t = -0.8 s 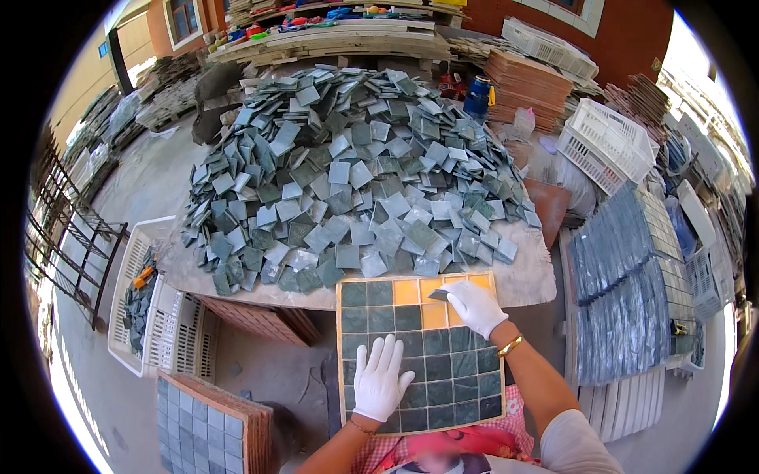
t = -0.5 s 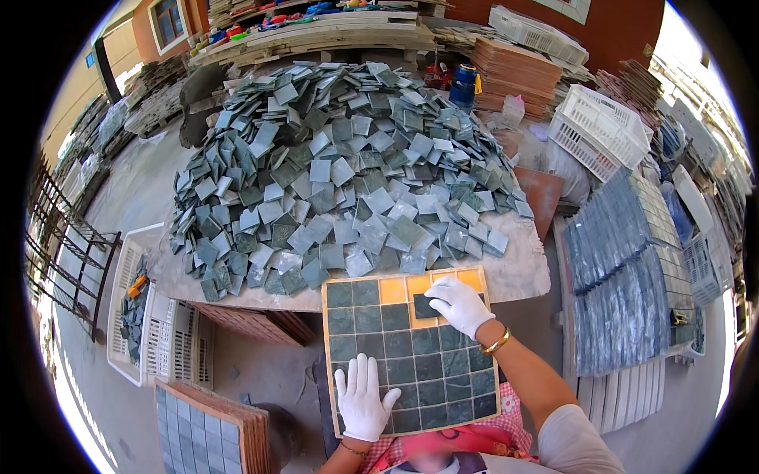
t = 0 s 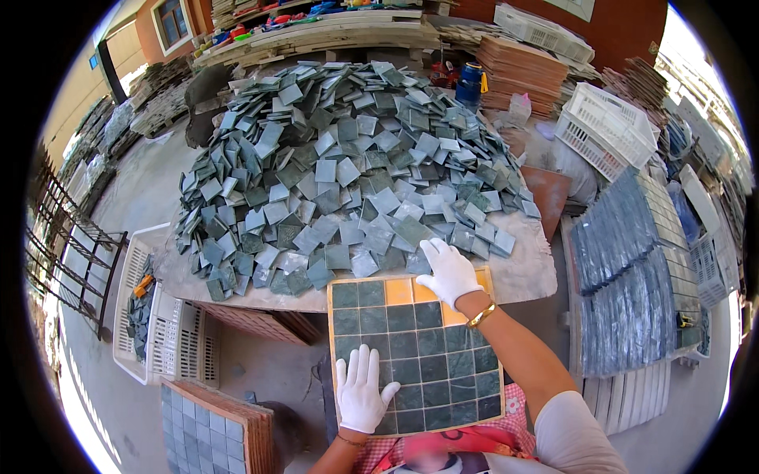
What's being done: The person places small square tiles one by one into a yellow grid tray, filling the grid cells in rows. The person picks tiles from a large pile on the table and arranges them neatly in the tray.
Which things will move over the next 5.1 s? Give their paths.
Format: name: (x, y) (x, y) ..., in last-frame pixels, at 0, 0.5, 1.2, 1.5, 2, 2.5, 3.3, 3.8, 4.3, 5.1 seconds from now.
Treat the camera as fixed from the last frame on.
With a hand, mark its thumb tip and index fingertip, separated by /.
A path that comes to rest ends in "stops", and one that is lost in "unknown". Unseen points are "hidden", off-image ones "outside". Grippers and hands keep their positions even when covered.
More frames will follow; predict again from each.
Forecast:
grey-green square tile: (419, 263) (398, 285) (398, 290) stops
dark green square tile: (428, 246) (428, 246) (407, 233) (448, 272) (454, 311) stops
grey-green square tile: hidden hidden hidden (408, 243) (408, 243) (409, 243) (411, 278) (413, 286) (424, 291) (426, 289)
dark green square tile: hidden hidden hidden (462, 238) (462, 238) (458, 243) (450, 288) (451, 271) (448, 288) (451, 286)
left hand: (397, 385)/(372, 353) (381, 394)/(363, 366) (425, 318)/(404, 283) (418, 363)/(398, 327) (435, 362)/(421, 327) (408, 256)/(404, 223) (416, 293)/(405, 264) (408, 289)/(410, 276) (423, 304)/(423, 287) (433, 314)/(423, 280)
right hand: (422, 273)/(426, 247) (403, 276)/(397, 268) (402, 249)/(417, 225) (449, 289)/(447, 259) (458, 320)/(448, 303) (452, 255)/(460, 231) (451, 303)/(446, 279) (451, 263)/(444, 256) (449, 291)/(446, 274) (476, 293)/(473, 265)

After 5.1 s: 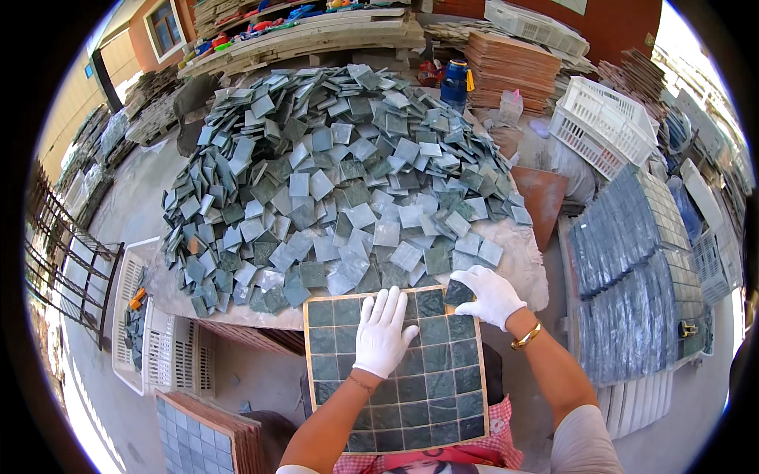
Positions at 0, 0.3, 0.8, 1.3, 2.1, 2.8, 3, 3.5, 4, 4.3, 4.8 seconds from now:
left hand: (414, 330)/(403, 295) (421, 359)/(406, 322) (420, 424)/(410, 392) (360, 397)/(335, 370) (338, 414)/(311, 384) (326, 417)/(315, 393) (326, 415)/(317, 392) (274, 419)/(296, 402) (397, 449)/(384, 416) (367, 404)/(350, 375) (340, 413)/(320, 385)
right hand: (460, 308)/(456, 278) (461, 312)/(451, 285) (464, 310)/(454, 288) (425, 372)/(439, 322) (410, 323)/(433, 282) (420, 410)/(416, 367) (435, 371)/(455, 329) (332, 456)/(308, 428) (464, 416)/(487, 377) (470, 408)/(501, 372) (472, 407)/(495, 372)

